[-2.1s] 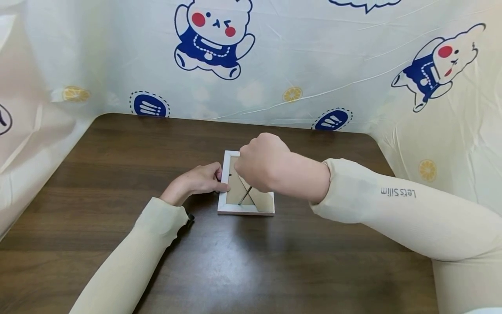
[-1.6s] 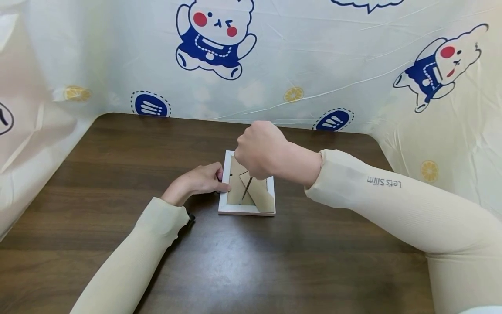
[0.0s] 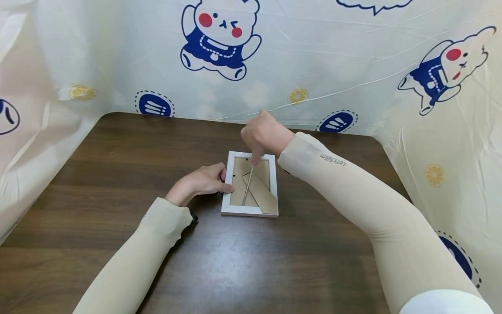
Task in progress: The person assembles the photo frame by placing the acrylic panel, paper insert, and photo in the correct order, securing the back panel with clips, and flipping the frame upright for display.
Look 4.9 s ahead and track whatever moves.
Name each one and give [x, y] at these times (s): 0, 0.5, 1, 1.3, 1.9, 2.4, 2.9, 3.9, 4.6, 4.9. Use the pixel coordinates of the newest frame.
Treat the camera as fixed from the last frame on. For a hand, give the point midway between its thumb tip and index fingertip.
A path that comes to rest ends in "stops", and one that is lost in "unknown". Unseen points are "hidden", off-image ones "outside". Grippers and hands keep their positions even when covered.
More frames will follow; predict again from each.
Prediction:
screwdriver with black and yellow handle: [254, 166] [255, 167] [259, 168] [270, 173] [282, 182] [287, 191] stops
right hand: [250, 159] [249, 160] [256, 163] [268, 168] [283, 185] [287, 194] stops

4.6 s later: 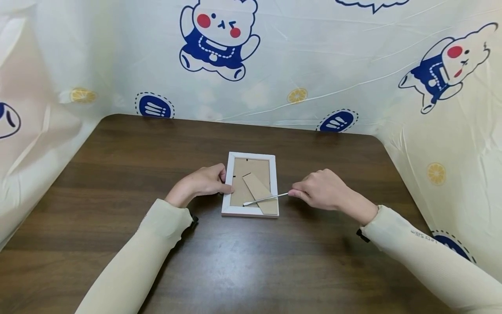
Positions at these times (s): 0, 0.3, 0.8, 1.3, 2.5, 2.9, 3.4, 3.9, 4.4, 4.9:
screwdriver with black and yellow handle: [287, 194] [287, 195] [286, 196] [313, 174] [302, 172] [291, 170] [272, 178] [271, 179] [274, 177] [274, 175]
right hand: [288, 197] [287, 198] [284, 198] [311, 179] [308, 170] [297, 164] [273, 163] stops

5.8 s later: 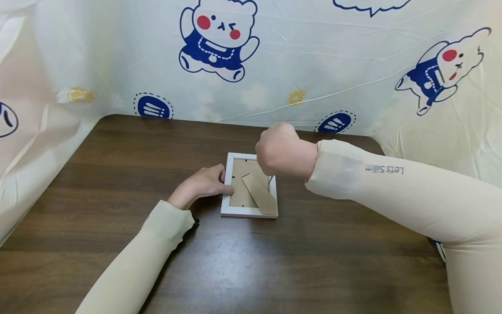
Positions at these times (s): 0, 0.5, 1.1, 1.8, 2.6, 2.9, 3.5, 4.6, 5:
screwdriver with black and yellow handle: [271, 178] [272, 176] [272, 178] [272, 179] [301, 168] [300, 168] [299, 165] stops
right hand: [269, 163] [266, 162] [274, 163] [283, 168] [306, 167] [305, 166] [304, 161] stops

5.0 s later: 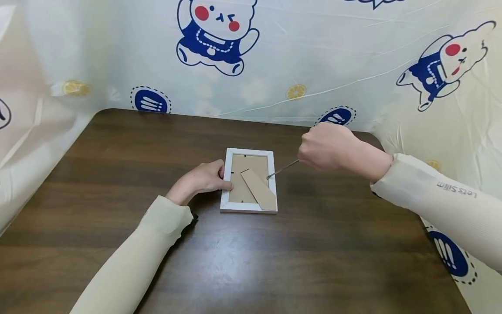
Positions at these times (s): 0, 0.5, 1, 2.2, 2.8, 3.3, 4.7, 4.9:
screwdriver with black and yellow handle: [298, 160] [284, 166] hidden hidden [345, 152] [344, 160] [345, 172] [346, 172]
right hand: [306, 156] [299, 150] [280, 147] [296, 154] [327, 155] [330, 162] [328, 175] [328, 174]

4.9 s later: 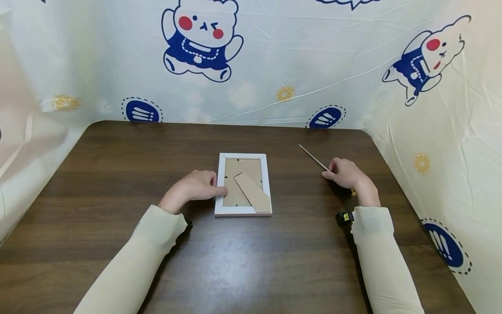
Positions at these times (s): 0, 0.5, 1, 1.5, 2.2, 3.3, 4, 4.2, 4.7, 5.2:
pink and white photo frame: [243, 183] [242, 182] [237, 177] [236, 172] [231, 165] [249, 163] [250, 172] [249, 173] stops
left hand: [211, 191] [208, 190] [208, 177] [210, 168] [210, 152] [244, 169] [251, 177] [246, 176] [229, 180] [227, 191]
right hand: [320, 173] [303, 158] [270, 150] [255, 142] [251, 141] [256, 138] [259, 147] [260, 148] [264, 148] [265, 150]

